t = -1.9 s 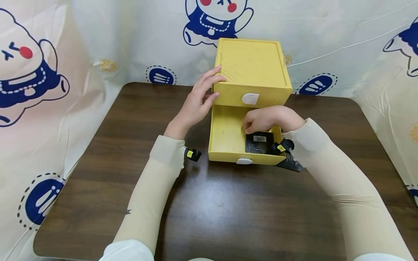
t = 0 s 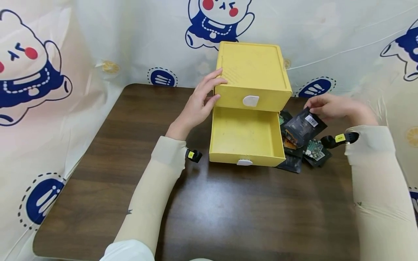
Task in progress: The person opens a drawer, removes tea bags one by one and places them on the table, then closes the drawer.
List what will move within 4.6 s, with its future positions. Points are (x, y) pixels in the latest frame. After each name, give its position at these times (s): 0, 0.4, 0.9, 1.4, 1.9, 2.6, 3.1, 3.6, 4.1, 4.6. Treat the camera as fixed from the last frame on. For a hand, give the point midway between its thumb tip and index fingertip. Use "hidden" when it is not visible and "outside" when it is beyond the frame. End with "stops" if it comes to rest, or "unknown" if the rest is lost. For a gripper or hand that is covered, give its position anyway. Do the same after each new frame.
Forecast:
yellow drawer with white handle: (246, 139) (246, 139) (246, 139) (247, 138) (247, 123) (245, 112) stops
yellow drawer with white handle: hidden hidden hidden hidden (241, 131) (241, 131) (234, 127) (236, 133) (239, 145) (239, 149)
black tea bag with barcode: (304, 127) (297, 132) stops
right hand: (301, 111) (298, 119) (292, 145) (278, 161) (273, 126) (257, 124) (238, 129) (237, 139) (240, 167) (233, 154)

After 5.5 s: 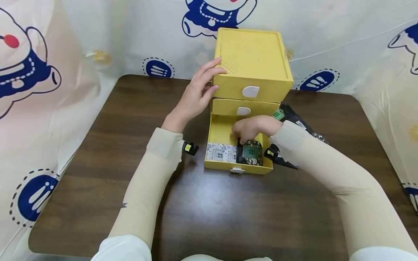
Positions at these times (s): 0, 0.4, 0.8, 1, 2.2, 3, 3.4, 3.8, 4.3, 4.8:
black and teal tea bag: (250, 152) (250, 152) (254, 143) (264, 140) (298, 125) (301, 127) stops
black and pink tea bag: hidden hidden (251, 156) (251, 156) (251, 156) (251, 156) (251, 156) (250, 155) (250, 154) (257, 142)
right hand: (233, 141) (236, 138) (239, 127) (248, 122) (292, 109) (253, 127) (230, 141) (237, 144) (239, 143) (247, 128)

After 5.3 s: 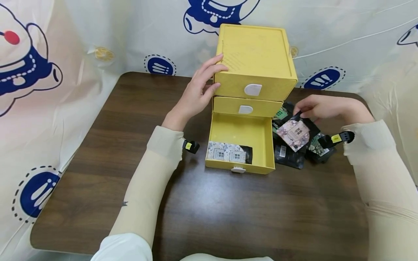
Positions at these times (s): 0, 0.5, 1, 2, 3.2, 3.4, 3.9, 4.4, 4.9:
black and pink tea bag: (297, 133) (293, 118) (281, 115) (281, 115) (281, 115) (281, 115) (281, 115) hidden hidden
black and white floral tea bag: (238, 154) (238, 154) (238, 154) (237, 154) (243, 144) (256, 135) (303, 119) (292, 116) (285, 119)
right hand: (292, 117) (294, 107) (291, 111) (229, 145) (241, 130) (253, 123) (299, 106) (292, 106) (285, 109)

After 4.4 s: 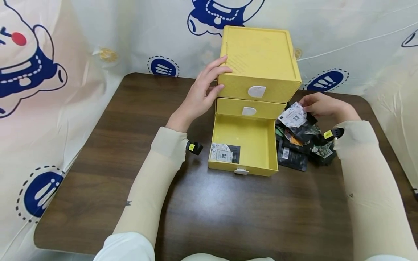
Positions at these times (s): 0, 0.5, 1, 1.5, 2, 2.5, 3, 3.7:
black and white floral tea bag: (225, 154) (225, 154) (225, 154) (225, 153) (232, 147) (292, 131) (302, 116) (287, 117)
right hand: (295, 107) (288, 111) (226, 133) (216, 145) (228, 137) (292, 121) (302, 109) (288, 145)

